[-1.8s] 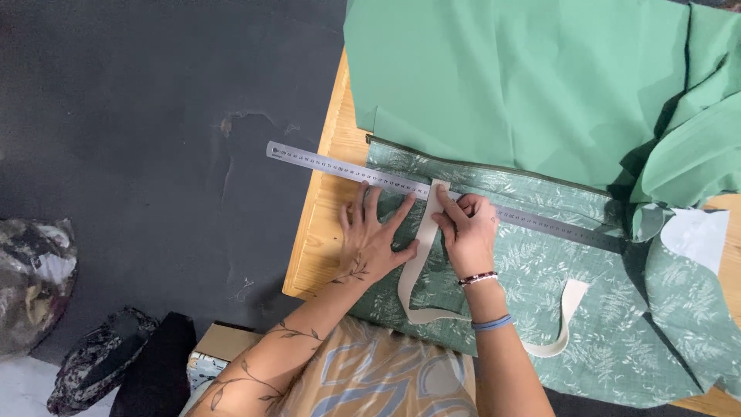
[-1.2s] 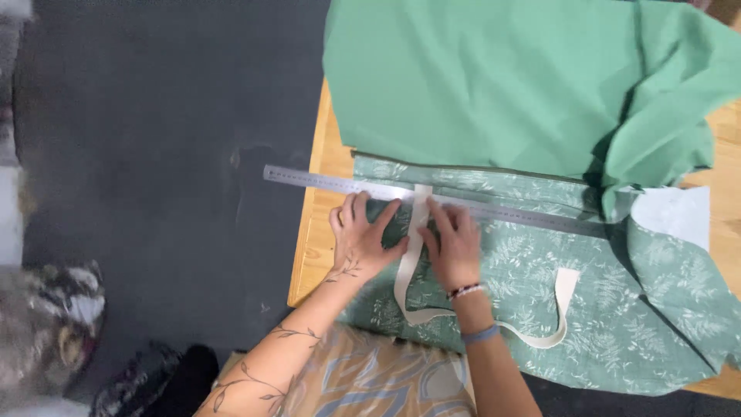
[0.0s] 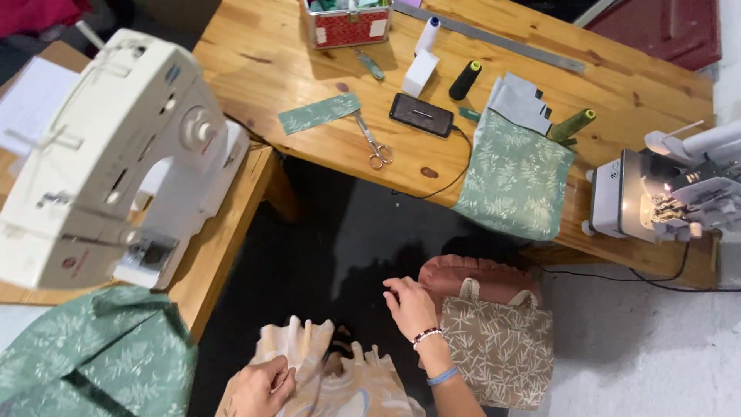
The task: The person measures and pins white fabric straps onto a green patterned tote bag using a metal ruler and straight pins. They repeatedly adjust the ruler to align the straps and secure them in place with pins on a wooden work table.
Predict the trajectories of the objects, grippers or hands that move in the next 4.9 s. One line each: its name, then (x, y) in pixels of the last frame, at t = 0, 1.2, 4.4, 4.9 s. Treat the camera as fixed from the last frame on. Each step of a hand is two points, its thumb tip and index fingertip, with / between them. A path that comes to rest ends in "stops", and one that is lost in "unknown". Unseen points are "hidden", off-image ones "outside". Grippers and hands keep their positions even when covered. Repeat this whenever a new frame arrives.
left hand: (293, 375)/(272, 387) (328, 170)/(320, 169) (120, 180)/(109, 163) (13, 220)/(27, 237)
right hand: (388, 293)/(385, 284) (415, 133)/(433, 117) unknown

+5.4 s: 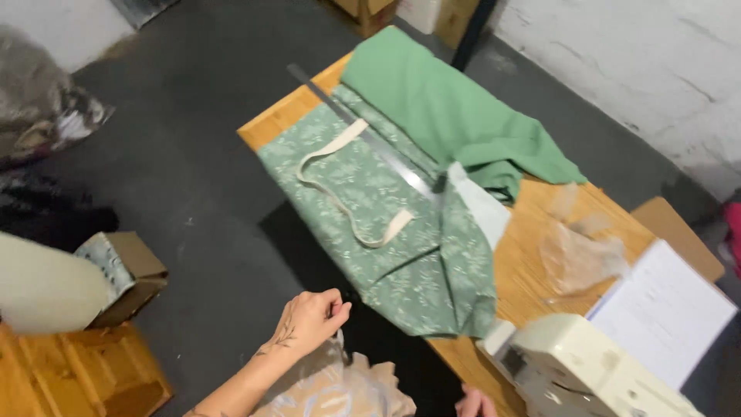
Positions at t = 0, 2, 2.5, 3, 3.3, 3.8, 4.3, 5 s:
white fabric strap: (325, 190) (315, 168) (313, 169) (314, 159) (314, 160) (314, 154) (314, 167) (315, 168)
right hand: (469, 395)/(457, 397) (348, 131)/(356, 118) (348, 132)/(357, 121) (348, 131)/(358, 120) (351, 131)/(359, 119) (376, 119)/(377, 116) (373, 122)/(379, 108) (358, 122)/(361, 124)

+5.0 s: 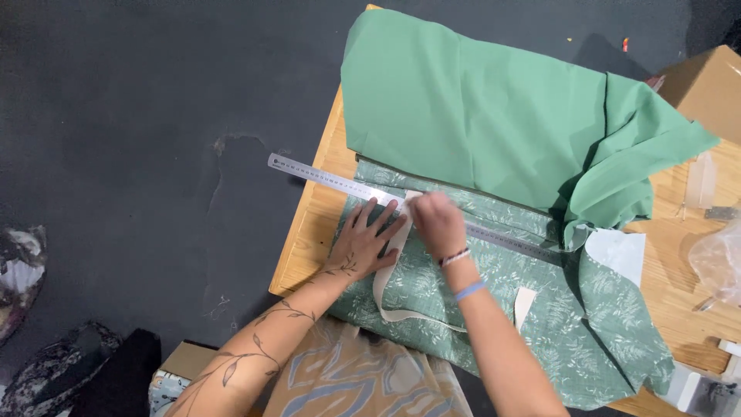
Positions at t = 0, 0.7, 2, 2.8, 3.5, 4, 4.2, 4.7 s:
left hand: (396, 249)/(407, 216) (393, 253)/(404, 218) (394, 193)/(417, 178) (407, 214)/(411, 188) (403, 228)/(406, 214) stops
right hand: (410, 205)/(415, 206) (410, 220)/(404, 204) (408, 219)/(403, 203) (406, 213)/(406, 202) (408, 217)/(406, 202) (407, 216)/(406, 201) (406, 216)/(406, 201) (422, 194)/(410, 183)

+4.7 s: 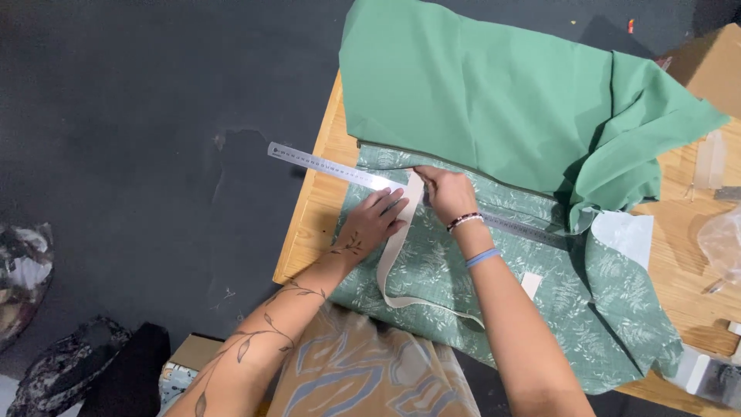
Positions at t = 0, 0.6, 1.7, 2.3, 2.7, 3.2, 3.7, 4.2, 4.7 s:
straight pin: hidden hidden hidden hidden hidden (438, 225) (424, 190) (422, 184) (420, 183)
left hand: (406, 220)/(410, 199) (408, 221)/(406, 204) (407, 209)/(417, 191) (398, 208)/(411, 191) (403, 207)/(418, 192) (408, 198)/(419, 189) (410, 200)/(410, 191) (416, 187)/(410, 176) (416, 186)/(405, 169)
right hand: (425, 181)/(414, 170) (421, 190)/(416, 191) (668, 225)/(680, 220) (676, 216)/(682, 216) (505, 226)/(500, 227) (439, 229)/(435, 223) (428, 191)/(428, 189) stops

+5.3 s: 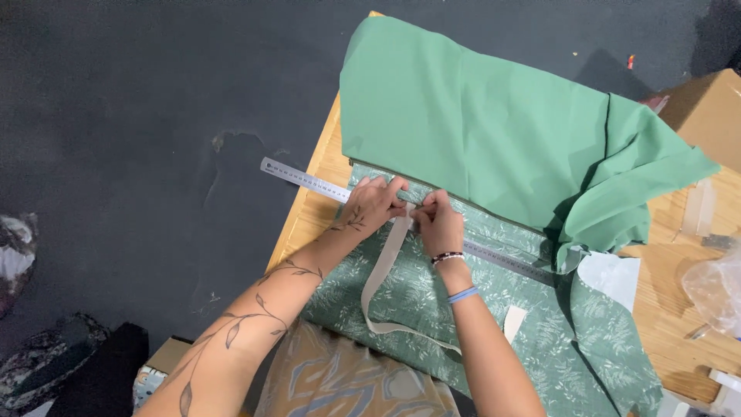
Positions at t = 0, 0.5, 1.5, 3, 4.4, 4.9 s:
white fabric strap: (394, 327) (396, 330) (392, 339) (428, 360) (431, 364) (434, 365)
left hand: (407, 210)/(399, 195) (409, 220)/(401, 219) (440, 358)/(432, 341) (512, 263)/(525, 261) (399, 263)/(402, 241) (408, 266)/(406, 234)
right hand: (414, 213)/(423, 209) (442, 230)/(447, 224) (506, 333)/(521, 331) (513, 279)/(512, 265) (510, 277)/(511, 267) (512, 279)/(512, 271)

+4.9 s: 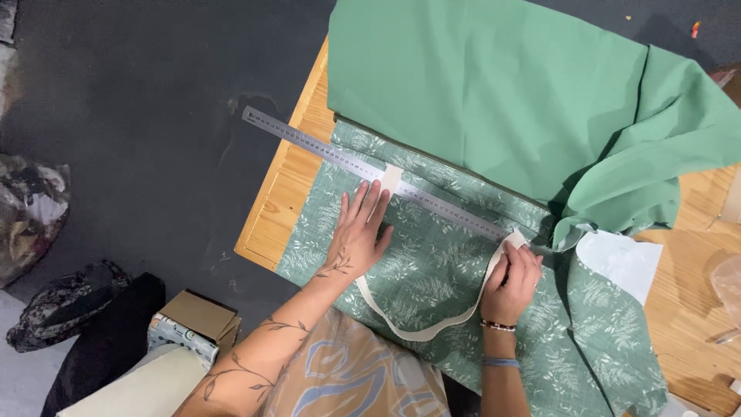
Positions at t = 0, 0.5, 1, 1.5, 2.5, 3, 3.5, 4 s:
left hand: (390, 229)/(388, 193) (391, 229)/(387, 192) (395, 233)/(390, 193) (498, 248)/(507, 235) (499, 253)/(512, 232) (496, 251)/(507, 228) (500, 248)/(508, 229) (501, 242)/(517, 231)
right hand: (504, 253)/(506, 244) (504, 254)/(506, 243) (509, 260)/(512, 249) (519, 247)/(517, 240) (535, 226)/(526, 222) (527, 273)/(528, 255) (520, 271)/(529, 253) (518, 272)/(528, 253)

